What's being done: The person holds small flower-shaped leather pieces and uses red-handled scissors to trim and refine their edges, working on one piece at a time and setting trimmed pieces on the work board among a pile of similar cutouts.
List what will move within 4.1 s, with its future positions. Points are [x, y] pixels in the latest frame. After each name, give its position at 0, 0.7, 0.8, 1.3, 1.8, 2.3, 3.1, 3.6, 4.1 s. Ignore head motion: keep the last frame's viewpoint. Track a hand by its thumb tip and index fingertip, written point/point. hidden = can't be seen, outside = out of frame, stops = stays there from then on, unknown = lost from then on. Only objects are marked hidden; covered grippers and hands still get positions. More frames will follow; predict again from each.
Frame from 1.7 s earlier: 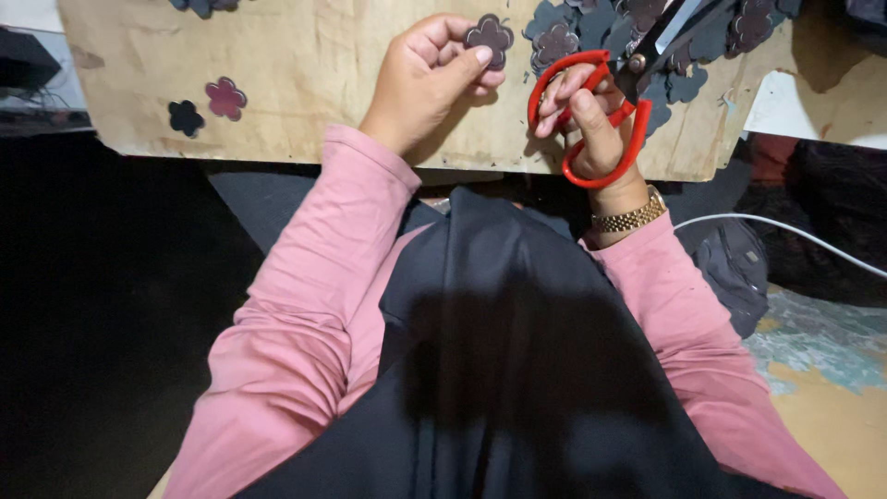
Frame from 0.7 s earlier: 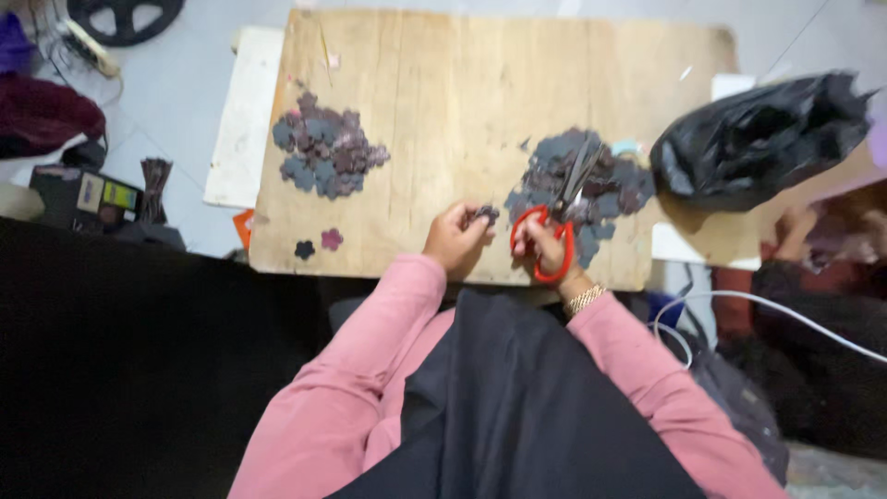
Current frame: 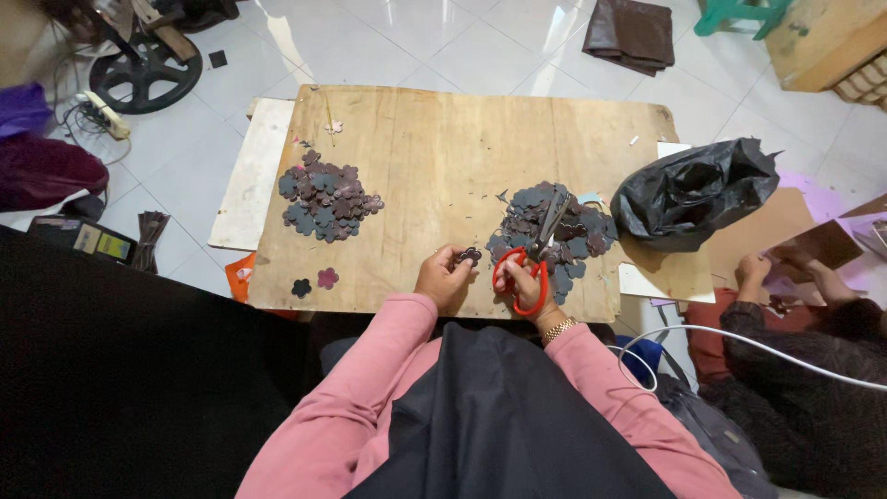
red-handled scissors: [535, 252] [521, 215] [524, 209] [504, 250] [499, 260] [493, 258] [488, 256] [492, 254] [482, 267]
dark brown leather flower piece: [470, 256] [478, 191] [481, 171] [488, 201] [492, 210] [486, 211] [481, 212] [483, 210] [467, 215]
left hand: [481, 248]/[484, 242] [476, 195]/[479, 181] [473, 186]/[473, 172] [473, 214]/[474, 206] [479, 225]/[474, 216] [474, 227]/[469, 219] [471, 226]/[465, 218] [477, 233]/[479, 228] [455, 228]/[459, 232]
right hand: [493, 233]/[485, 246] [482, 229]/[488, 230] [487, 228]/[495, 228] [480, 293]/[478, 247] [473, 292]/[471, 261] [469, 289]/[466, 271] [488, 276]/[471, 281] [491, 269]/[472, 280] [481, 292]/[464, 289]

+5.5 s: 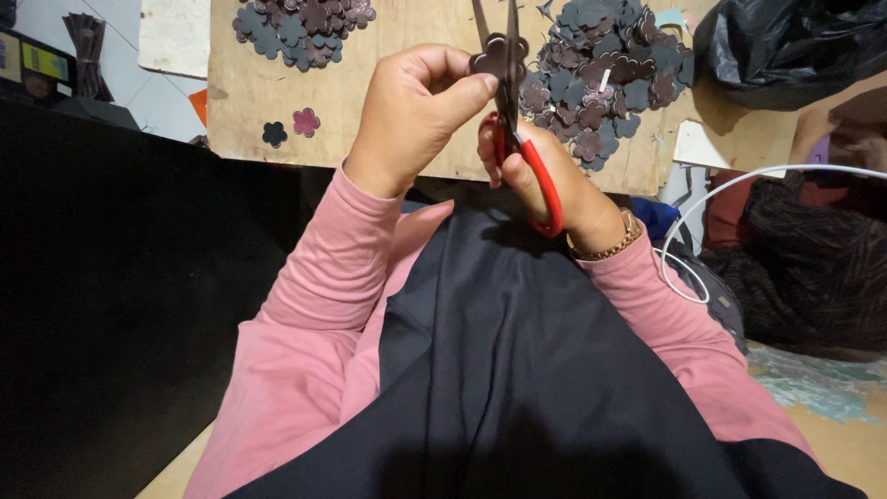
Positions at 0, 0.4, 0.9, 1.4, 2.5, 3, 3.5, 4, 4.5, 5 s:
red-handled scissors: [510, 128] [511, 130] [511, 122] [518, 120] [592, 70] [623, 53] [641, 53] [528, 107] [519, 122] [517, 122]
dark brown leather flower piece: [499, 61] [489, 38] [495, 52] [502, 60] [518, 76] [519, 66] [500, 61] [487, 55] [498, 53] [496, 53]
left hand: [486, 81]/[485, 83] [482, 67]/[479, 78] [486, 75]/[483, 82] [493, 81]/[490, 92] [508, 90]/[502, 74] [509, 74]/[512, 64] [498, 69]/[493, 56] [487, 64]/[488, 44] [494, 74]/[472, 19] [492, 72]/[462, 21]
right hand: [514, 163]/[490, 161] [518, 175]/[482, 158] [503, 166]/[489, 140] [512, 173]/[488, 138] [531, 90]/[520, 85] [551, 75]/[540, 82] [576, 66]/[570, 77] [494, 153]/[494, 119] [490, 170]/[483, 125] [499, 165]/[493, 149]

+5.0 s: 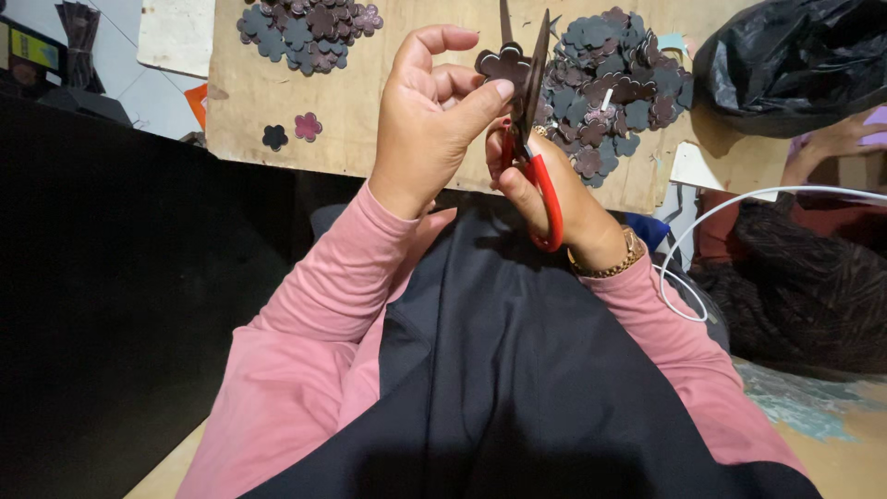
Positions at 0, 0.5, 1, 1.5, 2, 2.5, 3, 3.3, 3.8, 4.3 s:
red-handled scissors: [523, 139] [524, 140] [521, 138] [526, 138] [530, 134] [514, 149] [506, 155] [509, 154] [511, 149] [514, 146]
dark brown leather flower piece: [504, 69] [501, 69] [501, 67] [509, 66] [517, 60] [489, 63] [488, 83] [491, 82] [498, 81] [501, 75]
left hand: [500, 88]/[471, 36] [498, 89]/[469, 39] [495, 87]/[469, 37] [502, 89]/[501, 98] [509, 91]/[510, 89] [474, 84]/[477, 91] [472, 101]/[469, 105] [473, 98]/[469, 105] [482, 99]/[475, 105] [482, 93]/[483, 95]
right hand: [503, 181]/[496, 163] [525, 179]/[497, 164] [524, 170]/[499, 168] [526, 176]/[498, 162] [532, 171]/[491, 153] [520, 193]/[498, 187] [512, 200]/[495, 191] [520, 196]/[503, 196] [519, 193]/[501, 190] [511, 180]/[497, 177]

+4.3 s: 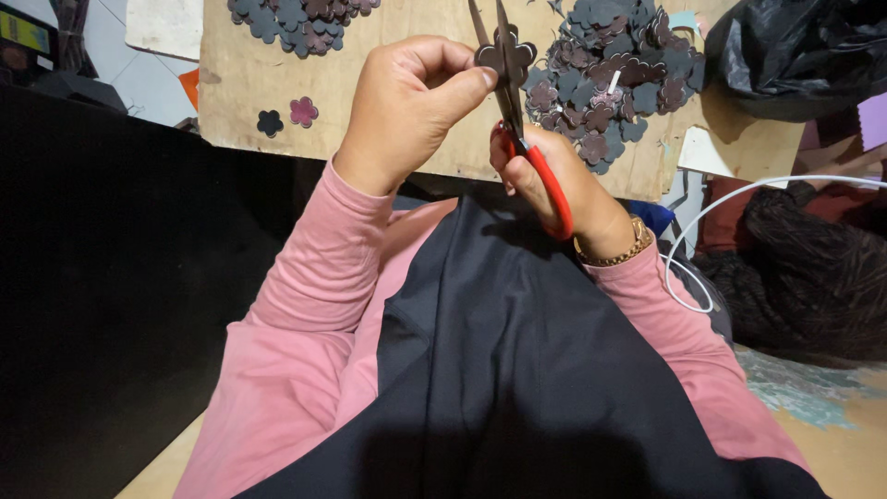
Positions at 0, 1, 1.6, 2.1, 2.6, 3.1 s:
red-handled scissors: [517, 132] [581, 82] [562, 91] [526, 123] stops
left hand: [484, 76]/[485, 78] [506, 74]/[513, 76] [491, 63]/[498, 53] [492, 63]/[492, 49] [504, 79]/[502, 70] [507, 82]/[506, 73]
right hand: [514, 168]/[500, 164] [524, 98]/[516, 86] [516, 117]/[519, 109] [493, 165]/[492, 114] [498, 170]/[490, 126] [509, 158]/[497, 139]

